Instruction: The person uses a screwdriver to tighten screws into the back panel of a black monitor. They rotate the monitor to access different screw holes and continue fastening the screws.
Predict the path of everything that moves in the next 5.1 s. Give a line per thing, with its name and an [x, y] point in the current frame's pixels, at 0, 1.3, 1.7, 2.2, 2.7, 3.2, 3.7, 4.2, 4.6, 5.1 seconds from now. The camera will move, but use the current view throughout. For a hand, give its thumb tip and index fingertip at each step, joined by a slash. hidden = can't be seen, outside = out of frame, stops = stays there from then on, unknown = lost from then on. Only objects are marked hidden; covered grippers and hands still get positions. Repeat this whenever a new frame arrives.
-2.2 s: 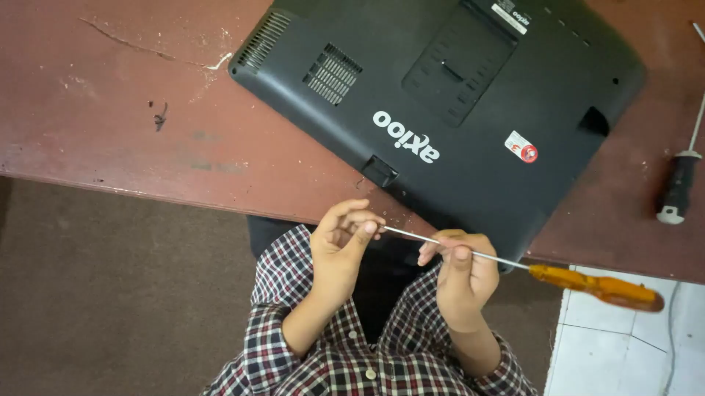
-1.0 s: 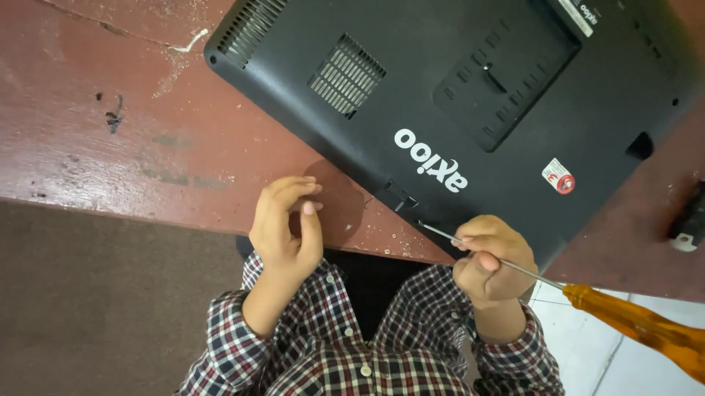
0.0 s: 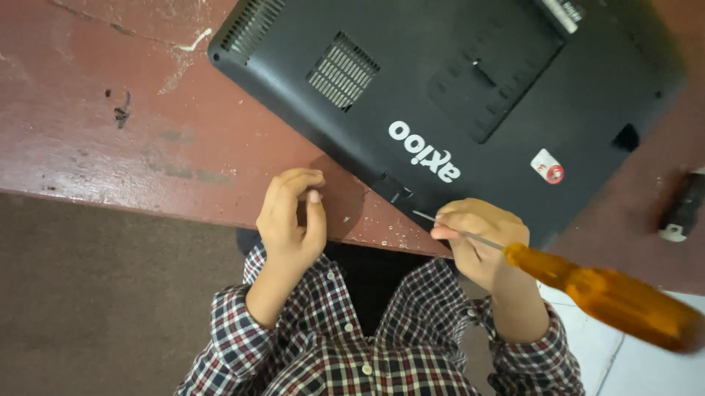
long orange-handled screwdriver: [529, 261] [540, 320] [533, 318] [518, 345] [525, 325] [528, 331] [517, 300] [517, 306] [518, 347] [531, 358]
left hand: [310, 186]/[320, 179] [508, 318]/[532, 255] [528, 325]/[519, 291] [501, 344]/[519, 305] [489, 304]/[542, 280] [505, 326]/[528, 295] [496, 304]/[523, 275] [487, 296]/[495, 259] [507, 354]/[502, 301] [517, 370]/[505, 304]
right hand: [434, 227]/[434, 225] [588, 341]/[593, 341] outside/[584, 285] [493, 377]/[582, 347] [581, 382]/[570, 361] [603, 374]/[563, 346] outside/[603, 293] outside/[555, 262] outside/[555, 338] outside/[581, 372]

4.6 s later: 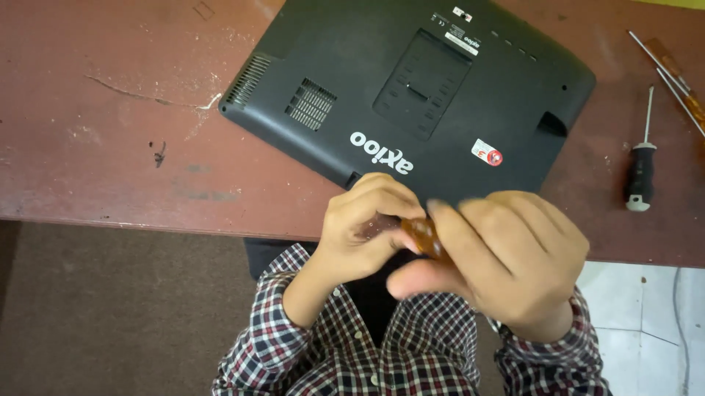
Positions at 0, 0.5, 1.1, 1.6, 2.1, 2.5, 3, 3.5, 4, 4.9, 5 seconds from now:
black Axioo monitor: [410, 108] [410, 108] [410, 108] [410, 108] [416, 107] [402, 86] [385, 89] [380, 74] [431, 68] [425, 62] [425, 62]
long orange-handled screwdriver: [420, 233] [422, 232] [427, 213] [429, 210] [494, 181] [499, 140] [539, 61] outside [514, 93] [245, 131] [244, 132]
left hand: [415, 242]/[416, 216] [416, 245]/[420, 219] [420, 224]/[431, 204] [346, 160]/[364, 144] [292, 73]/[287, 54] [284, 118]/[269, 92] [349, 240]/[313, 176] [420, 253]/[375, 192] [483, 229]/[468, 168] [319, 207]/[324, 188] [312, 206]/[319, 188]
right hand: [398, 292]/[440, 219] [400, 280]/[455, 233] [402, 257]/[460, 208] [431, 205]/[474, 216] [530, 223]/[544, 214] [542, 184]/[546, 172] [616, 68]/[592, 63] outside [573, 112]/[554, 86] [281, 120]/[277, 115] [280, 122]/[277, 116]

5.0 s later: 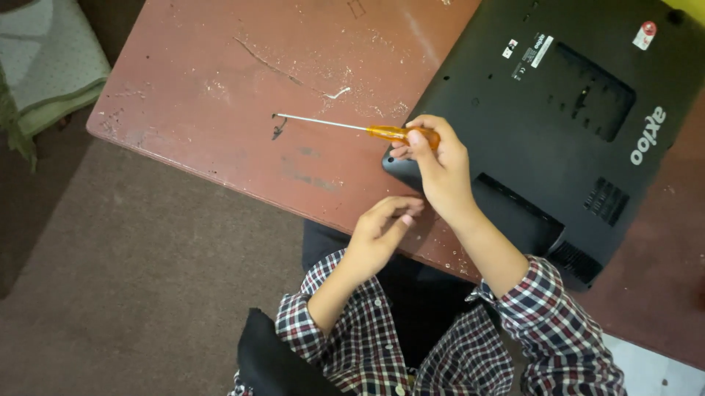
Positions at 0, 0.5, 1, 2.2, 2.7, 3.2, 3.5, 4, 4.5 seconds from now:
long orange-handled screwdriver: [374, 131] [439, 168] [491, 209] [497, 213] [502, 227] [549, 179] [520, 96] [517, 86] [504, 89]
small black screw: [274, 116] [308, 149] [348, 186] [358, 184] [369, 187] [396, 186] [387, 152] hidden hidden
left hand: [412, 217]/[422, 202] [330, 181]/[340, 165] [338, 180]/[352, 172] [348, 178]/[349, 170] [360, 182]/[358, 174] [384, 180]/[377, 170] [378, 154]/[377, 143] [381, 164]/[385, 140] [379, 212]/[384, 204]
right hand: [415, 131]/[411, 124] [510, 163]/[494, 159] [566, 204]/[541, 204] [574, 212]/[545, 216] [588, 243]/[558, 230] [490, 175]/[461, 180] [469, 112]/[445, 128] [471, 102]/[449, 124] [463, 105]/[443, 126]

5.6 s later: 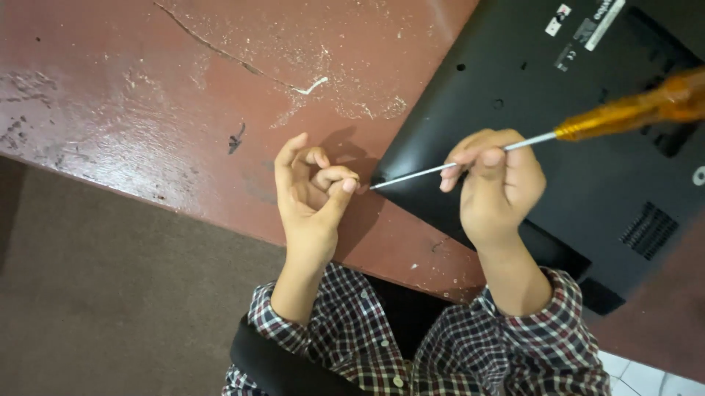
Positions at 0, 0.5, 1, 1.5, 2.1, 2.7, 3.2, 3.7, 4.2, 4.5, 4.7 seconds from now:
long orange-handled screwdriver: [565, 132] [539, 171] [543, 175] [552, 166] [538, 188] [518, 197] [510, 206] [474, 171] [443, 166] [427, 163] [388, 156]
small black screw: [359, 184] [345, 182] [347, 177] [371, 187] [386, 197] [380, 189] [379, 185] [374, 193] hidden hidden hidden
left hand: [351, 180]/[304, 137] [334, 177]/[306, 135] [339, 176]/[315, 138] [363, 185]/[345, 154] [336, 194]/[328, 163] [327, 188]/[316, 158] [330, 187]/[319, 155] [334, 185]/[326, 151] [383, 194]/[387, 184] [388, 186]/[390, 186] [376, 181]/[386, 185]
right hand: [497, 146]/[459, 159] [470, 174]/[435, 174] [470, 173]/[436, 172] [473, 173]/[443, 177] [469, 192]/[441, 187] [450, 198]/[428, 189] [437, 203]/[421, 193] [402, 189]/[408, 189] [383, 175]/[411, 189] [384, 185]/[411, 200] [387, 197]/[387, 202]

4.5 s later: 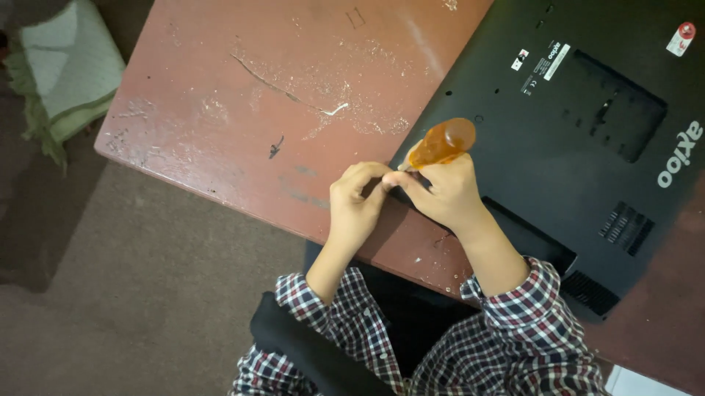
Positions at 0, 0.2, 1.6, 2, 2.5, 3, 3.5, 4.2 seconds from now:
long orange-handled screwdriver: [422, 154] [392, 149] [405, 137] [426, 153] [379, 170] [388, 180] [430, 155] [418, 122]
left hand: [394, 178]/[395, 176] [385, 176]/[392, 178] [393, 177]/[400, 170] [397, 183]/[392, 175] [376, 178]/[381, 186] [380, 179]/[381, 186] [392, 183]/[394, 176] [352, 174]/[354, 166]
right hand: [388, 165]/[409, 179] [390, 172]/[390, 177] [387, 172]/[393, 171] [388, 175]/[398, 163] [385, 179]/[390, 180] [396, 178]/[394, 181] [388, 173]/[406, 178] [392, 171]/[397, 169]

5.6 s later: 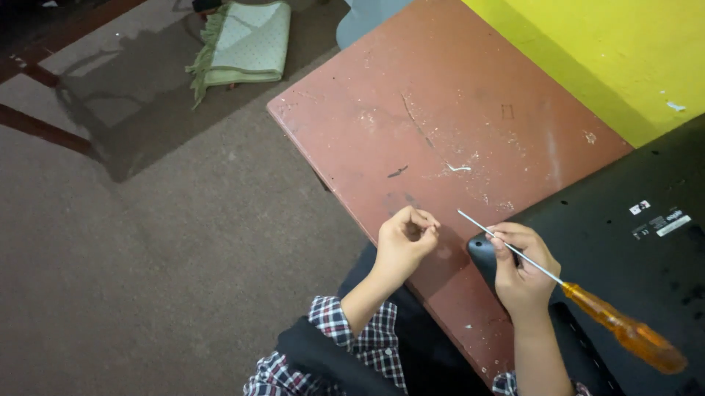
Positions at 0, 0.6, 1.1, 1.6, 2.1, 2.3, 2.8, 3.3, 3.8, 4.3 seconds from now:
long orange-handled screwdriver: [571, 290] [595, 296] [617, 275] [637, 264] outside outside outside outside outside outside
small black screw: hidden [453, 217] [450, 224] [472, 233] [563, 351] [574, 374] [579, 377] [576, 374] [574, 375] hidden
left hand: [437, 231]/[432, 230] [452, 221]/[454, 211] [446, 224]/[447, 213] [463, 234]/[464, 227] [556, 350]/[566, 341] [564, 369]/[583, 355] [545, 347]/[579, 348] [530, 332]/[555, 333] [537, 338]/[562, 340] [568, 369]/[571, 373]
right hand: [492, 233]/[493, 238] [507, 241]/[507, 244] [523, 239]/[517, 242] [533, 238]/[528, 247] [632, 370]/[626, 383] [641, 393]/outside [632, 382]/outside [620, 375]/[617, 395] [598, 391]/[594, 392] [586, 382]/[598, 391]

